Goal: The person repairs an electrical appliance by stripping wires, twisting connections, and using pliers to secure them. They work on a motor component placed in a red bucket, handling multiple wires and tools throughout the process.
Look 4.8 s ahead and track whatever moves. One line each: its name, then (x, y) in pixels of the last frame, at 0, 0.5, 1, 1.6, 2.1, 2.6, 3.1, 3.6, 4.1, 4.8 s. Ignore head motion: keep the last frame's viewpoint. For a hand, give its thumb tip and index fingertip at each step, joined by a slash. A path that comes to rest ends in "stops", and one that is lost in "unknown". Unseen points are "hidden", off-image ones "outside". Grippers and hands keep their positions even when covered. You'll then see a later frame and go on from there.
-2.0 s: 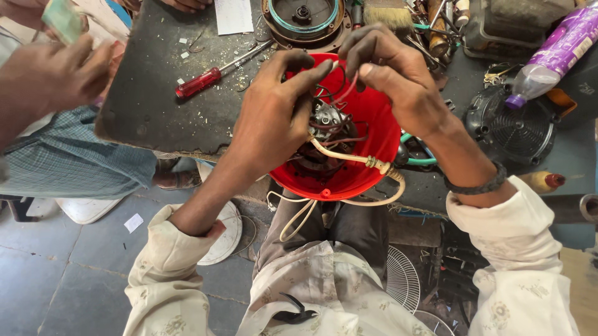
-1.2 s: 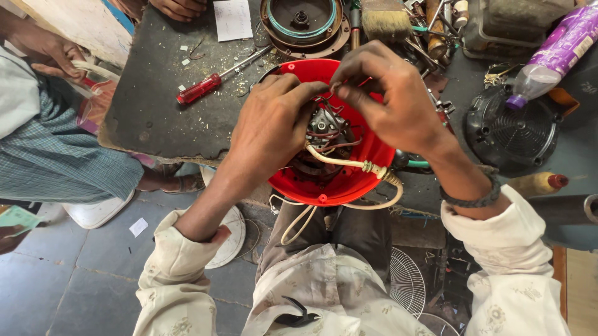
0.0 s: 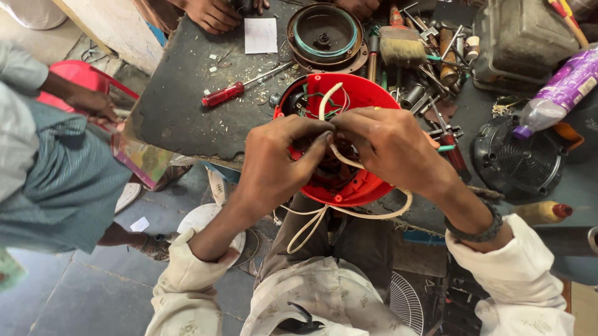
left hand: (326, 138)/(327, 126) (327, 132)/(326, 124) (329, 138)/(335, 124) (340, 144)/(360, 100) (351, 134)/(350, 115) (346, 133)/(345, 117) (344, 131)/(347, 116) (339, 131)/(342, 116) (339, 127)/(340, 112) (335, 126)/(336, 114)
right hand: (350, 136)/(336, 120) (359, 134)/(340, 125) (357, 129)/(342, 120) (364, 133)/(353, 124) (364, 120)/(361, 109) (378, 130)/(359, 111) (363, 120)/(364, 121) (361, 125)/(358, 110) (367, 124)/(357, 108) (360, 121)/(356, 105)

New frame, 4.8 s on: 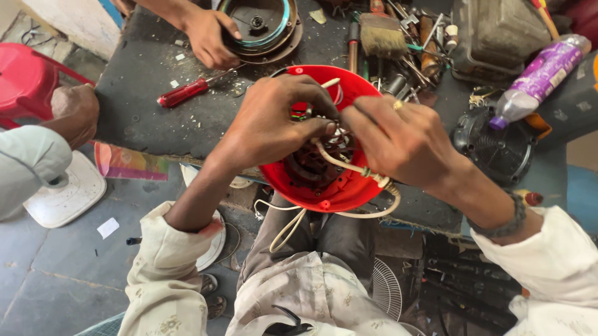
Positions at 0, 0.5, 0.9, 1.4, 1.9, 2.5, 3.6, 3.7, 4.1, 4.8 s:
left hand: (328, 130)/(329, 117) (327, 130)/(331, 116) (329, 132)/(333, 114) (330, 132)/(334, 113) (330, 134)/(337, 114) (332, 133)/(336, 116) (338, 132)/(342, 115) (339, 132)/(345, 114) (342, 132)/(345, 115) (348, 123)/(353, 113)
right hand: (354, 124)/(350, 108) (363, 136)/(352, 118) (351, 129)/(353, 111) (349, 136)/(348, 125) (348, 132)/(351, 127) (348, 134)/(345, 128) (366, 135)/(356, 112) (363, 129)/(359, 111) (490, 128)/(486, 124) (445, 199)/(448, 195)

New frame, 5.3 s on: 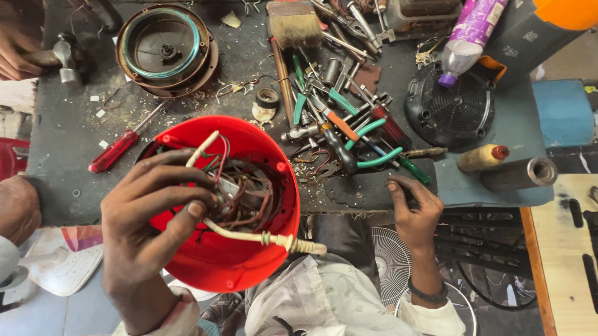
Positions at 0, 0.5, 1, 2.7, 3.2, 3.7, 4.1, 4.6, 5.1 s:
red motor housing with wires and cream cord: (222, 203) (250, 174) (243, 172) stops
black electrical tape roll: (266, 98) (266, 79) (265, 59) (306, 171) (349, 143) (356, 145) (361, 143) (366, 140) (299, 125)
left hand: (196, 209)/(206, 192) (232, 163)/(233, 152) (192, 139)/(198, 125) (319, 76)/(349, 21) (351, 68)/(364, 40) (354, 60)/(356, 42) (374, 79)/(386, 53) (340, 79)/(364, 47) (308, 53)/(316, 48)
right hand: (389, 182)/(392, 176) (275, 107)/(273, 95) (283, 64)/(281, 57) (356, 101)/(363, 94) (394, 84)/(400, 76) (396, 91)/(396, 77) (401, 95)/(409, 92) (422, 87)/(427, 75) (385, 117)/(390, 84)

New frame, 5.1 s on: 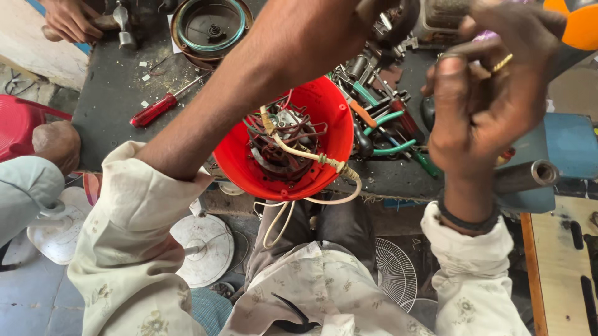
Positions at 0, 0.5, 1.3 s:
red motor housing with wires and cream cord: (284, 133) (284, 133) (268, 134)
black electrical tape roll: (397, 21) (403, 35) (285, 71)
left hand: (374, 14)/(381, 11) (277, 72)/(281, 46) (251, 118)/(254, 106)
right hand: (441, 63)/(453, 28) (380, 55)/(394, 47) (293, 82)/(294, 72)

